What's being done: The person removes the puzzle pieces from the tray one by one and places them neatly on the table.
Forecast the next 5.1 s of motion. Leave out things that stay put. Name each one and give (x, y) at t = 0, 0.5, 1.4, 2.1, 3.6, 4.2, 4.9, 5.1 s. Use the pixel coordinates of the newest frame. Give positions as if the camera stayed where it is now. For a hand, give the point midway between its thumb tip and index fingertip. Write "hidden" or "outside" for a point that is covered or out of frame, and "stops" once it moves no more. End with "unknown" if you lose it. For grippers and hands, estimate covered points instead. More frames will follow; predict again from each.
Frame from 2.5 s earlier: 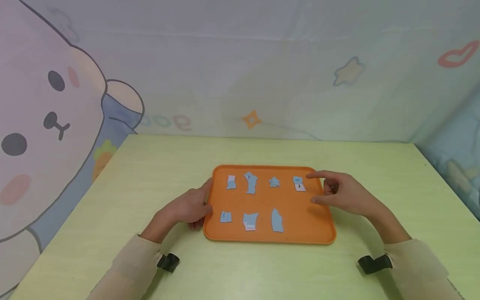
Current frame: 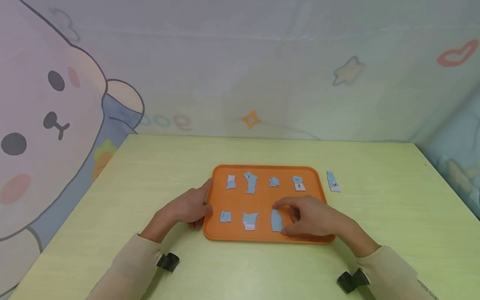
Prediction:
pointed plain blue puzzle piece: (277, 220) (277, 220) (283, 209) (290, 204) (308, 193) (315, 191) (322, 188) (325, 188)
right hand: (274, 217) (274, 216) (280, 207) (287, 201) (303, 192) (310, 189) (316, 187) (318, 186)

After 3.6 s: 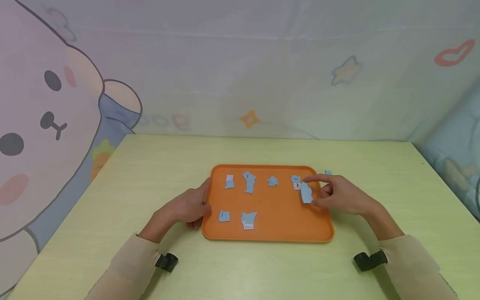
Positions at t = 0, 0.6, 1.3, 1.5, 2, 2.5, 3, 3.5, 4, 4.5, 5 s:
pointed plain blue puzzle piece: (306, 193) (314, 190) (320, 188) (323, 187) (312, 194) (312, 194) (312, 194) (312, 195) (316, 190) (324, 189) (330, 188)
right hand: (302, 191) (308, 189) (315, 187) (317, 186) (316, 187) (309, 193) (306, 193) (306, 194) (310, 190) (318, 187) (323, 186)

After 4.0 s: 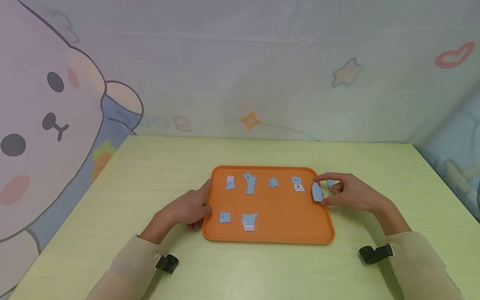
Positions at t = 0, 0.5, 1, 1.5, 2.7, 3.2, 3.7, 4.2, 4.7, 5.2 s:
pointed plain blue puzzle piece: (317, 192) (325, 190) (331, 190) (339, 187) (348, 184) stops
right hand: (311, 191) (319, 188) (324, 187) (332, 184) (341, 180) (340, 180) (339, 179) (334, 173) (316, 173) (291, 185)

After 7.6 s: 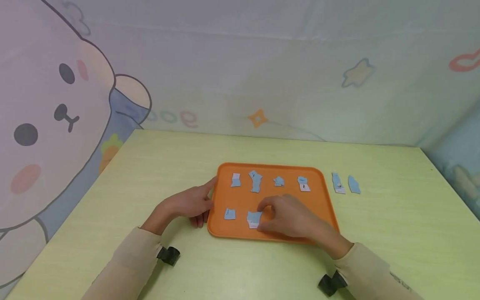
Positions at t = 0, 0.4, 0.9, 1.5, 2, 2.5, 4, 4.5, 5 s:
wide blue puzzle piece with white edge: (254, 220) (255, 219) (258, 214) (270, 208) (279, 202) (284, 200) (308, 190) (314, 190) (322, 188)
right hand: (256, 217) (256, 215) (261, 211) (271, 206) (281, 199) (285, 199) (308, 190) (313, 190) (320, 188)

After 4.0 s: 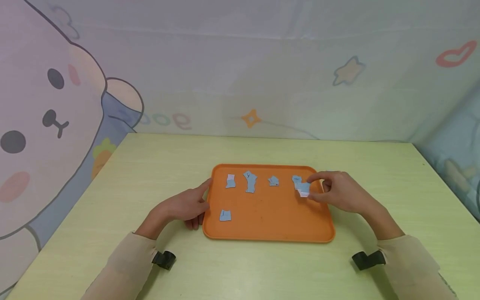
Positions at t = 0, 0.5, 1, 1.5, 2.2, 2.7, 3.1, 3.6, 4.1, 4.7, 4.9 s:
wide blue puzzle piece with white edge: (303, 189) (308, 188) (317, 187) (324, 184) (336, 183) (344, 182) (352, 183) (360, 183) (363, 183) stops
right hand: (302, 189) (308, 188) (315, 187) (321, 184) (332, 182) (338, 181) (346, 181) (354, 181) (357, 181) stops

